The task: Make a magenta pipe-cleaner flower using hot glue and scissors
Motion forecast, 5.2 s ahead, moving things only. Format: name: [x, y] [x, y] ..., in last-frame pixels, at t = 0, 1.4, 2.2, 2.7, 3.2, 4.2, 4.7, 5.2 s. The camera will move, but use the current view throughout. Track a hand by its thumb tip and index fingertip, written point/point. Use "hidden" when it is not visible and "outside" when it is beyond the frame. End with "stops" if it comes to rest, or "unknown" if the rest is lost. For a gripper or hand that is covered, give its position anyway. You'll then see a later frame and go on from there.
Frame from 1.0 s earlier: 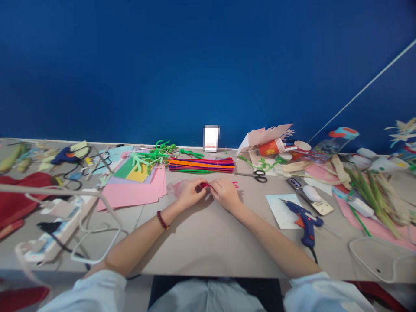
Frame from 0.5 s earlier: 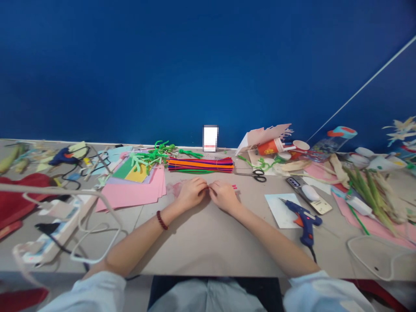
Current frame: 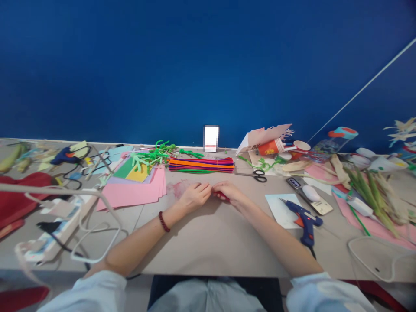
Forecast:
magenta pipe-cleaner flower bunch: [216, 192] [215, 188] [210, 185] [209, 184] [214, 195] [210, 184] stops
left hand: [208, 194]/[212, 192] [209, 192]/[212, 192] [205, 182]/[206, 172] [205, 182]/[207, 177] [204, 181]/[207, 178] [203, 180]/[205, 178] [203, 181]/[206, 178] [200, 179]/[206, 177]

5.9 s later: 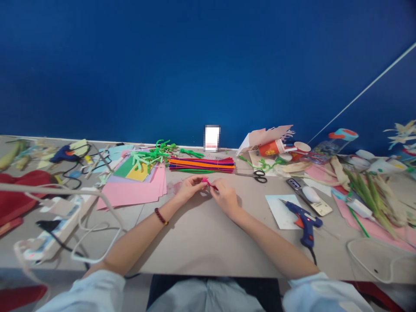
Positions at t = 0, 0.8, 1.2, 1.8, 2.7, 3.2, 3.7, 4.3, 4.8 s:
magenta pipe-cleaner flower bunch: [210, 184] [208, 183] [210, 184] [207, 185] [214, 194] [214, 194] [213, 193] [203, 193] [203, 195]
left hand: [207, 184]/[206, 178] [207, 184]/[206, 181] [207, 186]/[209, 175] [208, 186]/[207, 185] [203, 181]/[205, 176] [203, 182]/[205, 176] [209, 186]/[208, 184] [207, 183]/[207, 186] [208, 187]/[208, 189]
right hand: [213, 186]/[210, 189] [212, 188]/[210, 190] [213, 186]/[211, 188] [211, 188]/[209, 191] [209, 183]/[212, 186] [210, 186]/[212, 185] [210, 187]/[212, 185] [211, 183]/[211, 179] [211, 182]/[209, 176]

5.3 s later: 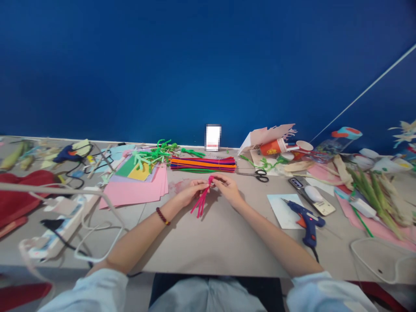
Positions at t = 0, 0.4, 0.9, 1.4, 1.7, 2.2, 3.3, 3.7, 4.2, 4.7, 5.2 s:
magenta pipe-cleaner flower bunch: [204, 195] [203, 193] [214, 197] [215, 197] [215, 198] [213, 197] [196, 183] stops

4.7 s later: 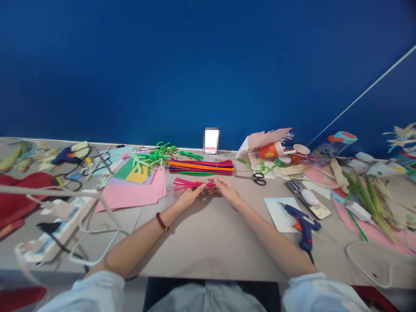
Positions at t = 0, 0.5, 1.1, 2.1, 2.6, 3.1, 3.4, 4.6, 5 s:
magenta pipe-cleaner flower bunch: [194, 185] [195, 185] [195, 188] [202, 197] stops
left hand: [205, 184]/[205, 187] [206, 186]/[206, 188] [206, 186]/[209, 188] [209, 187]/[212, 192] stops
right hand: [213, 181]/[209, 180] [208, 188]/[207, 186] [213, 182]/[209, 182] [213, 183]/[209, 178] [213, 181]/[208, 180] [211, 185]/[208, 184] [210, 185]/[207, 185] [214, 181]/[209, 183] [211, 184]/[208, 183]

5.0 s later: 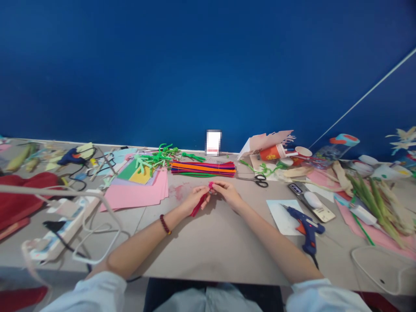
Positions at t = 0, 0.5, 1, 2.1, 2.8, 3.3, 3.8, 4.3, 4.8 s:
magenta pipe-cleaner flower bunch: [202, 199] [202, 199] [202, 198] [209, 201] [206, 199] [208, 194] [210, 193] [208, 196] [212, 189]
single magenta pipe cleaner: hidden hidden hidden hidden hidden hidden hidden [201, 166] [222, 158]
left hand: [210, 187]/[212, 195] [210, 187]/[212, 194] [210, 187]/[210, 196] [214, 190]/[214, 197] [210, 189]/[210, 195] [211, 186]/[213, 191] [218, 188]/[219, 190] [215, 189]/[218, 184] [216, 187]/[219, 189]
right hand: [212, 185]/[210, 184] [212, 185]/[209, 184] [213, 184]/[210, 180] [219, 167]/[214, 166] [218, 166]/[215, 165] [217, 165]/[216, 165] [213, 164]/[211, 167] [201, 168]/[197, 167] [233, 158]/[229, 159]

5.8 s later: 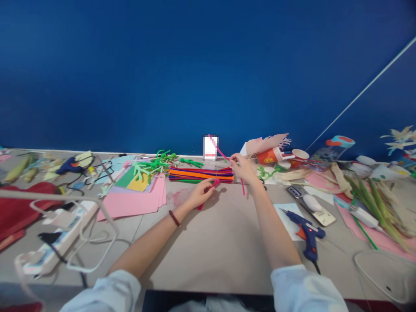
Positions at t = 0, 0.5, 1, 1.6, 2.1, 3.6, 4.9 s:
magenta pipe-cleaner flower bunch: [208, 192] [203, 186] [202, 185] [199, 186] [199, 186] [196, 187] [196, 188]
single magenta pipe cleaner: [229, 160] [213, 172] [217, 172] [213, 174] [213, 174] [211, 174] [206, 174]
left hand: [214, 188]/[215, 192] [206, 178]/[207, 181] [205, 176]/[202, 176] [202, 175]/[200, 180] [203, 176]/[202, 180] [199, 174]/[198, 180] [199, 174]/[198, 180]
right hand: [232, 161]/[229, 161] [215, 172]/[215, 174] [220, 173]/[220, 175] [217, 177]/[216, 178] [215, 177]/[215, 179] [215, 176]/[213, 178] [212, 175]/[209, 178]

